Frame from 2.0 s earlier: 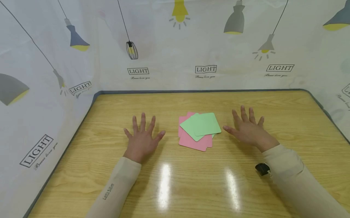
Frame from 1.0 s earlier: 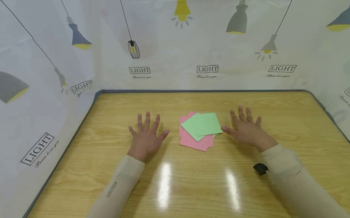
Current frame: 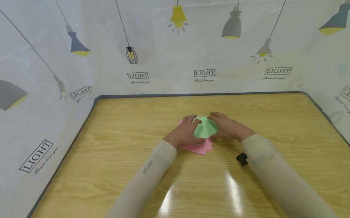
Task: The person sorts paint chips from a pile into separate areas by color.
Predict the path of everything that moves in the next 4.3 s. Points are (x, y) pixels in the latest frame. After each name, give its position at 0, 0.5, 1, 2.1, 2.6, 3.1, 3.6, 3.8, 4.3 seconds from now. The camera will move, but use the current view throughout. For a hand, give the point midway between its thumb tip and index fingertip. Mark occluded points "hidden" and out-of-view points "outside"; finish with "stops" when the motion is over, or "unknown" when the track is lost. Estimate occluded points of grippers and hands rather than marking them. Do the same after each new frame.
green paint chip: (206, 127) (206, 128) (206, 127) (166, 153) (163, 157) stops
left hand: (202, 130) (202, 129) (202, 129) (167, 154) (162, 157) (163, 156) (168, 148) (179, 139) (198, 130)
right hand: (207, 127) (207, 127) (206, 128) (171, 154) (168, 157) (167, 157) (174, 148) (186, 137) (200, 129)

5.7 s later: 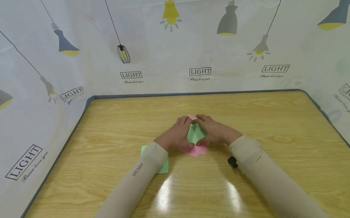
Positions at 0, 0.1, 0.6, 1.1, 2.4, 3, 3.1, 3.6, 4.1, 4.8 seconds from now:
green paint chip: (195, 133) (195, 133) (196, 133) (197, 134) (164, 145) (152, 158) (152, 158) (152, 159) stops
pink paint chip: (194, 148) (194, 148) (194, 148) (194, 148) (194, 148) (194, 148) (194, 148) (194, 148) (194, 148) (182, 143)
left hand: (193, 132) (193, 132) (194, 135) (194, 137) (163, 148) (153, 161) (153, 161) (154, 161) (154, 159) (183, 140)
right hand: (194, 131) (194, 131) (196, 131) (199, 133) (169, 144) (159, 158) (159, 158) (159, 159) (160, 157) (187, 140)

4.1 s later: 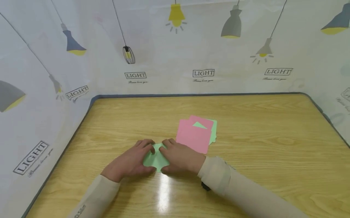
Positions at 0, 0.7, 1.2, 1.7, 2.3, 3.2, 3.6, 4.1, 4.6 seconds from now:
pink paint chip: (193, 137) (187, 140) (193, 142) (193, 140) (193, 141) (193, 141) (201, 142) (232, 150) (249, 158)
left hand: (157, 158) (185, 140) (192, 141) (191, 140) (191, 140) (191, 142) (199, 143) (226, 152) (243, 157)
right hand: (163, 157) (190, 140) (196, 142) (196, 141) (198, 141) (197, 142) (205, 143) (230, 151) (244, 156)

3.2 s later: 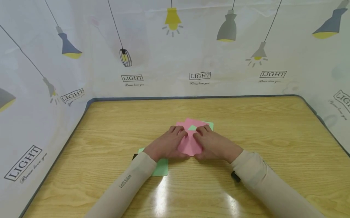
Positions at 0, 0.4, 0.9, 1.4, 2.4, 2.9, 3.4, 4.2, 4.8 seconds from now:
pink paint chip: (190, 144) (198, 145) (229, 152) (246, 159) (243, 160) (239, 161) stops
left hand: (188, 144) (196, 145) (223, 154) (240, 158) (232, 155) (197, 143) (192, 143) stops
right hand: (195, 144) (202, 146) (227, 153) (242, 158) (235, 153) (208, 144) (195, 143) stops

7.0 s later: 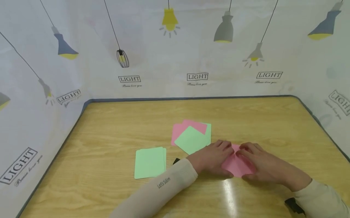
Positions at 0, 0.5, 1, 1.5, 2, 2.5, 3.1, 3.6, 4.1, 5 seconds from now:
left hand: (231, 161) (228, 159) (212, 147) (195, 140) stops
right hand: (235, 162) (235, 162) (224, 155) (202, 140) (193, 138) (192, 137) (192, 139) (191, 139) (196, 141) (195, 141)

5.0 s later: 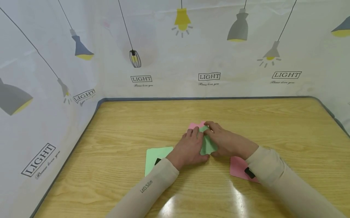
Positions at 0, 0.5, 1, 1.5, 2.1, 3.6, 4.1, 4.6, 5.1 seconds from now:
green paint chip: (207, 142) (197, 142) (173, 153) (164, 158) (163, 162) (156, 163) stops
pink paint chip: (201, 126) (201, 126) (201, 126) (201, 126) (201, 126) (210, 134) (206, 136) (206, 138) (207, 140)
left hand: (204, 143) (193, 143) (172, 154) (167, 158) (166, 160) (205, 135) stops
right hand: (206, 142) (197, 142) (175, 151) (167, 157) (167, 159) (208, 135) (207, 136) stops

